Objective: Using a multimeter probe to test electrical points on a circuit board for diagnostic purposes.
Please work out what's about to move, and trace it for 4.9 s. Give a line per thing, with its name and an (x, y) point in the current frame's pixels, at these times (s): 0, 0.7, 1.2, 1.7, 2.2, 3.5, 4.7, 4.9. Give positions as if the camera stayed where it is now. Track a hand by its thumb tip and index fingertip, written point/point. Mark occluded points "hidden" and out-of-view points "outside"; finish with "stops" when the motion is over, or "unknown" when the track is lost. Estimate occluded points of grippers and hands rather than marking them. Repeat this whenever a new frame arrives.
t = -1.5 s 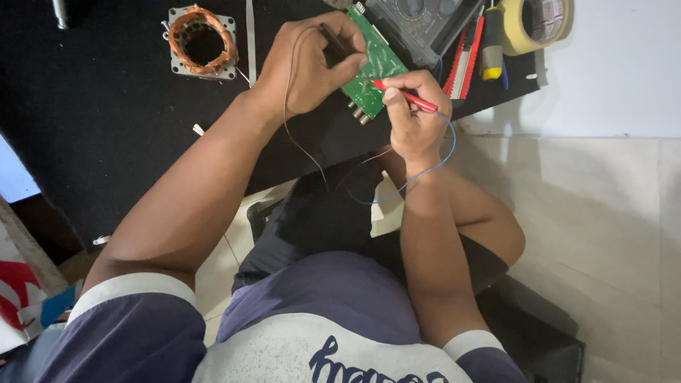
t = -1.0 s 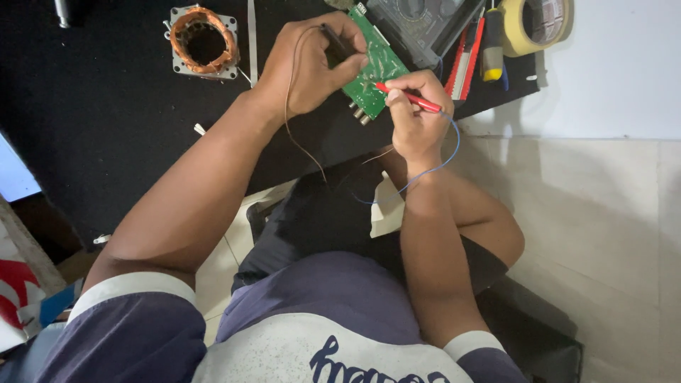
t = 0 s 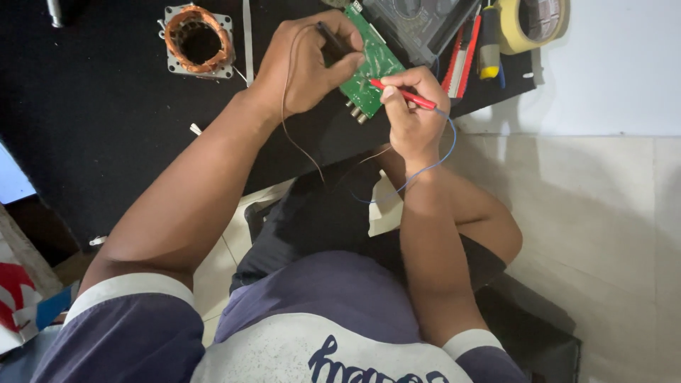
red multimeter probe: (403, 94) (403, 92) (404, 94) (405, 97) (405, 94) (415, 84) (422, 79) (433, 75)
black multimeter probe: (333, 39) (333, 40) (332, 40) (334, 39) (327, 37) (327, 36) (348, 35) (346, 27)
left hand: (363, 52)/(358, 52) (363, 52)/(358, 51) (361, 51)/(357, 51) (363, 52)/(358, 52) (354, 47)/(356, 42) (353, 44)/(352, 42) (356, 47)/(369, 33) (355, 43)/(371, 30)
right hand: (391, 85)/(387, 85) (389, 83)/(386, 84) (389, 86)/(386, 87) (391, 87)/(387, 87) (390, 85)/(387, 84) (403, 77)/(405, 60) (404, 68)/(406, 50) (411, 64)/(414, 45)

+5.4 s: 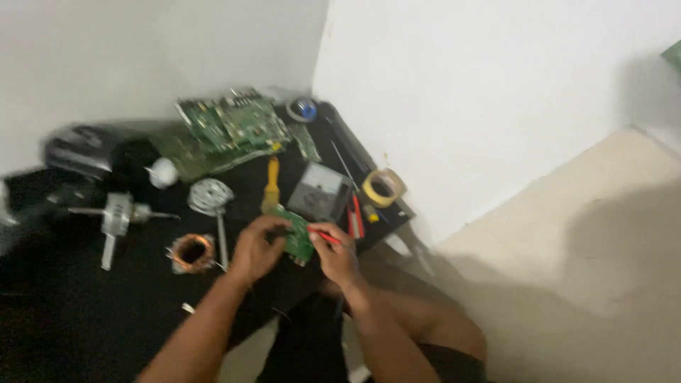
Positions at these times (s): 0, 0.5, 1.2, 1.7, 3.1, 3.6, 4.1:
red multimeter probe: (325, 236) (318, 237) (322, 238) (317, 242) (315, 243) (310, 242) (310, 241)
black multimeter probe: (277, 233) (266, 235) (266, 231) (252, 223) (263, 223) stops
left hand: (279, 239)/(285, 226) (274, 238)/(279, 224) (274, 231)/(279, 226) (260, 225)/(266, 224) (275, 225)/(272, 221) stops

